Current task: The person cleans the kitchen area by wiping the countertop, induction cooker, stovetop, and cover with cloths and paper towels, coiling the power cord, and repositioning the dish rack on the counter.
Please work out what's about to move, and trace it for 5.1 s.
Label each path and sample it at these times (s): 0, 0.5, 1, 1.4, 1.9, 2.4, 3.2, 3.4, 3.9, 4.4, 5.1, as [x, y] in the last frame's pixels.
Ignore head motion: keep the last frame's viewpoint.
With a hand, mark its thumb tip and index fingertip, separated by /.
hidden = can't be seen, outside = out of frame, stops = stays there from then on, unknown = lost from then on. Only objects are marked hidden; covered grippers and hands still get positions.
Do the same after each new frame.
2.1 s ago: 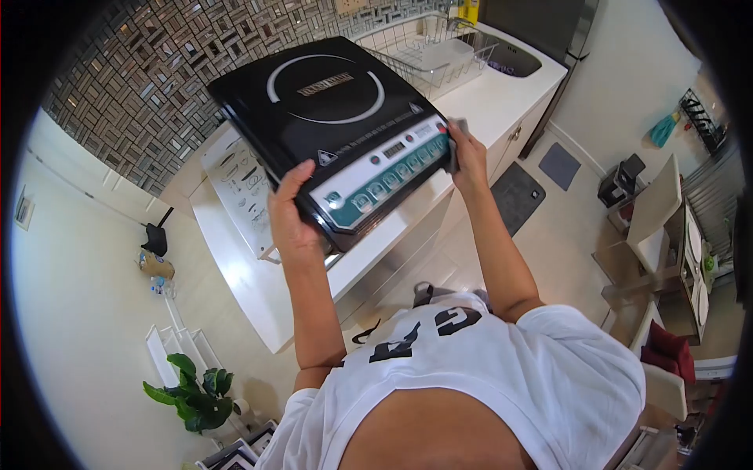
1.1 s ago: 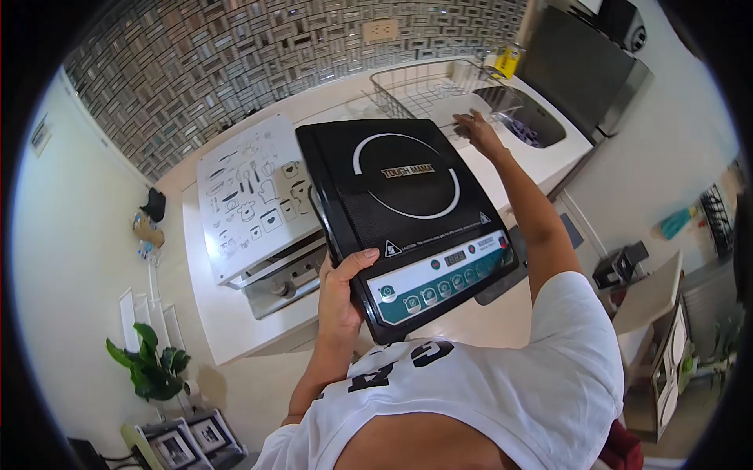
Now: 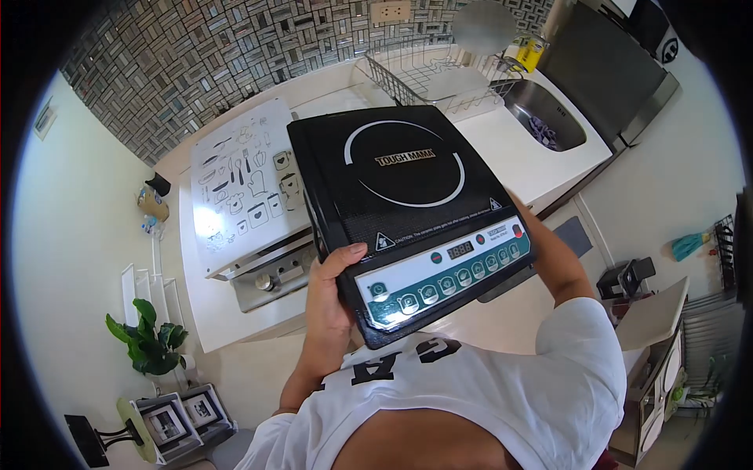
black induction cooker: [412, 206] [383, 187] [341, 158] [411, 214] [445, 216] [430, 203] [423, 187] [418, 192] [400, 169] stops
gray cleaning cloth: hidden hidden [427, 184] [470, 178] [516, 173] [516, 172] [495, 177] [508, 152] [263, 182] [211, 203] [198, 193]
left hand: [360, 247]/[361, 233] [251, 199]/[275, 194] [227, 219]/[226, 195] [290, 229]/[317, 228] [393, 227]/[397, 231] [378, 223]/[382, 226] [366, 208]/[342, 204] [352, 232]/[335, 223] [238, 250]/[238, 244] stops
right hand: [460, 172]/[454, 176] [434, 173]/[426, 171] [405, 159]/[426, 150] [440, 194]/[443, 184] [501, 177]/[505, 174] [501, 175]/[504, 171] [478, 175]/[489, 165] [491, 148]/[507, 136] [268, 196]/[261, 183] [214, 209]/[207, 203] [200, 205]/[196, 199]

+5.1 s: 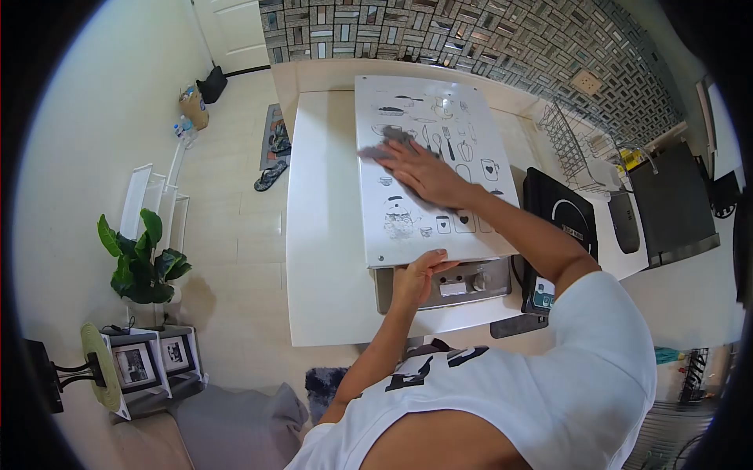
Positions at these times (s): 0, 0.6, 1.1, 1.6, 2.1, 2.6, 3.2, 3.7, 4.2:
gray cleaning cloth: [394, 147] [466, 111] [472, 173] [453, 167] [406, 127] [398, 140] [490, 222] [486, 240] [547, 180]
white printed stove cover: [433, 162] [433, 162] [433, 162] [433, 162] [433, 162] [433, 162] [441, 170] [427, 160] [418, 143]
left hand: [439, 250]/[436, 240] [438, 247]/[437, 235] [440, 245]/[433, 229] [434, 246]/[436, 243] [436, 247]/[430, 233] [435, 249]/[433, 238] [424, 236]/[426, 216] [435, 228]/[433, 214] [415, 229]/[410, 208]
right hand: [395, 165]/[380, 150] [451, 99]/[451, 86] [469, 177]/[461, 157] [448, 160]/[437, 137] [396, 121]/[382, 103] [384, 147]/[368, 132] [484, 248]/[477, 223] [494, 256]/[486, 240] [562, 165]/[552, 163]

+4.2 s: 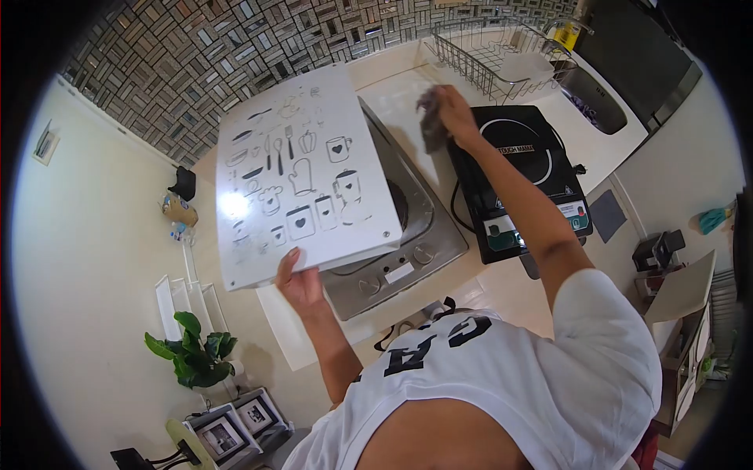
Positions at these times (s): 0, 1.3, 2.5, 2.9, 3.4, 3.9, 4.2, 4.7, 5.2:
gray cleaning cloth: [432, 120] [280, 237] [338, 300] [312, 195] [303, 120] [373, 129] [406, 203] [328, 264] [401, 218]
white printed stove cover: [294, 170] [203, 295] [206, 292] [205, 293] [205, 294] [203, 287] [200, 279] stops
left hand: [294, 252]/[287, 237] [235, 371]/[220, 360] [233, 368]/[218, 354] [229, 376]/[212, 359] [229, 378]/[214, 366] [231, 373]/[209, 358] [226, 373]/[206, 356] [219, 377]/[205, 357] [217, 377]/[204, 360]
right hand: [436, 95]/[428, 99] [291, 251]/[294, 257] [343, 287]/[329, 293] [315, 188]/[314, 187] [305, 116]/[302, 113] [385, 126]/[378, 125] [428, 199]/[415, 202] [330, 259]/[322, 264] [412, 210]/[403, 213]

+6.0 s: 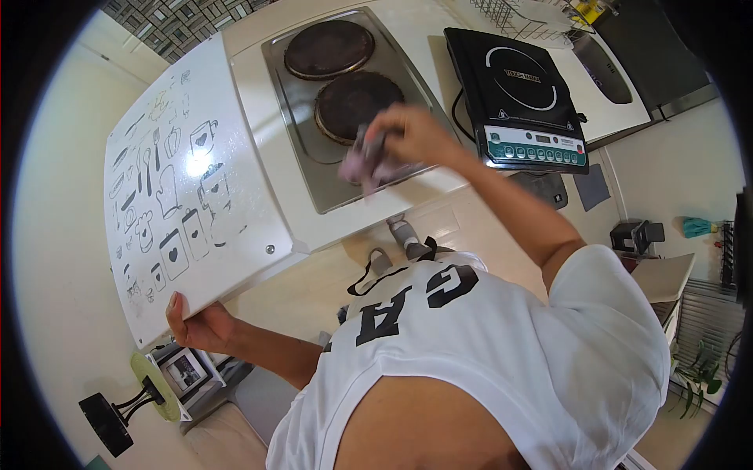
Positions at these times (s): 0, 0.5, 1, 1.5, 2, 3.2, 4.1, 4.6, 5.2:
gray cleaning cloth: [365, 162] [423, 129] [388, 217] [286, 101] [309, 266] [508, 157] [563, 80] [582, 98] hidden
white printed stove cover: [174, 186] [174, 184] [171, 189] [170, 194] [173, 178] [342, 62] [330, 67] stops
left hand: [174, 296]/[160, 276] [172, 296]/[156, 273] [168, 295]/[153, 272] [171, 292]/[154, 275] [170, 288]/[161, 271] [359, 104]/[351, 89] [448, 141]/[420, 131] [487, 251]/[458, 244] [476, 394]/[476, 399]
right hand: [392, 139]/[375, 134] [433, 130]/[427, 120] [412, 205]/[396, 206] [295, 102]/[298, 103] [316, 264]/[306, 257] [524, 166]/[516, 138] [570, 82]/[565, 70] [586, 86]/[584, 81] [551, 51]/[534, 33]

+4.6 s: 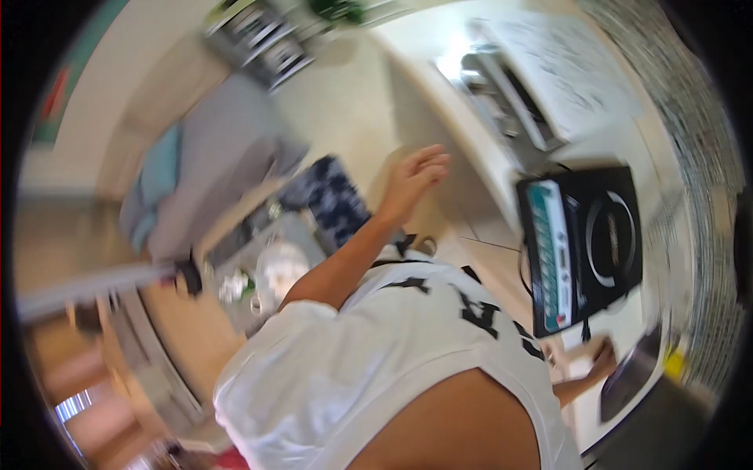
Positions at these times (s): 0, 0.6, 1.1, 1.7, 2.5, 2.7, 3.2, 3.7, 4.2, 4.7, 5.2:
white paper towel roll: hidden [239, 309] [246, 311] [194, 229] [208, 250] [213, 252] [222, 274] [236, 276] [228, 288] [231, 312] [237, 309]
white paper towel sheet: hidden hidden hidden [243, 227] [235, 208] [215, 221] [228, 241] [251, 239] [268, 255] [287, 229] [288, 204]
left hand: [442, 164]/[442, 147] [277, 276]/[271, 278] [253, 315]/[251, 315] [228, 246]/[228, 229] [206, 281]/[237, 254] [222, 266]/[241, 261] [241, 278]/[251, 269] [253, 286]/[258, 275] [238, 280]/[247, 284] [239, 313]/[242, 316] [248, 312]/[243, 311]
right hand: [613, 351]/[617, 350] [644, 178]/[650, 165] [298, 149]/[292, 140] [235, 223]/[235, 211] [236, 191]/[236, 201] [215, 196]/[216, 207] [223, 248]/[238, 237] [245, 252]/[259, 240] [262, 246]/[272, 243] [277, 218]/[283, 211] [288, 199]/[289, 188]

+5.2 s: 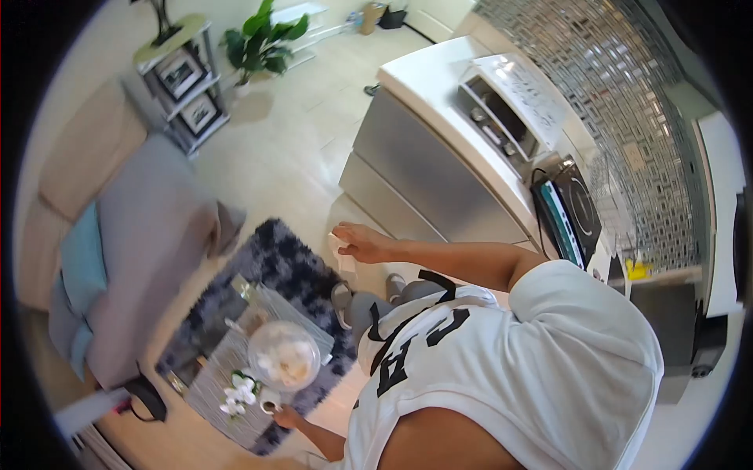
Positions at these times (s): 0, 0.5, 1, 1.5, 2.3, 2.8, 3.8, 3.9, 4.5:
white paper towel sheet: [342, 254] [524, 102] [555, 97] [514, 87] [510, 84] [546, 94] [549, 125] [536, 114] [544, 57]
left hand: [281, 400]/[271, 401] [407, 187]/[402, 182] [508, 84]/[502, 81] [504, 94]/[503, 92] [509, 88]/[509, 86] [499, 98]/[498, 95] [505, 93]/[505, 90] stops
right hand: [342, 249]/[339, 235] [527, 98]/[528, 95] [563, 95]/[565, 93] [522, 92]/[517, 85] [517, 96]/[513, 90] [545, 94]/[545, 93] [552, 135]/[549, 125] [540, 125]/[538, 117] [549, 65]/[548, 59]

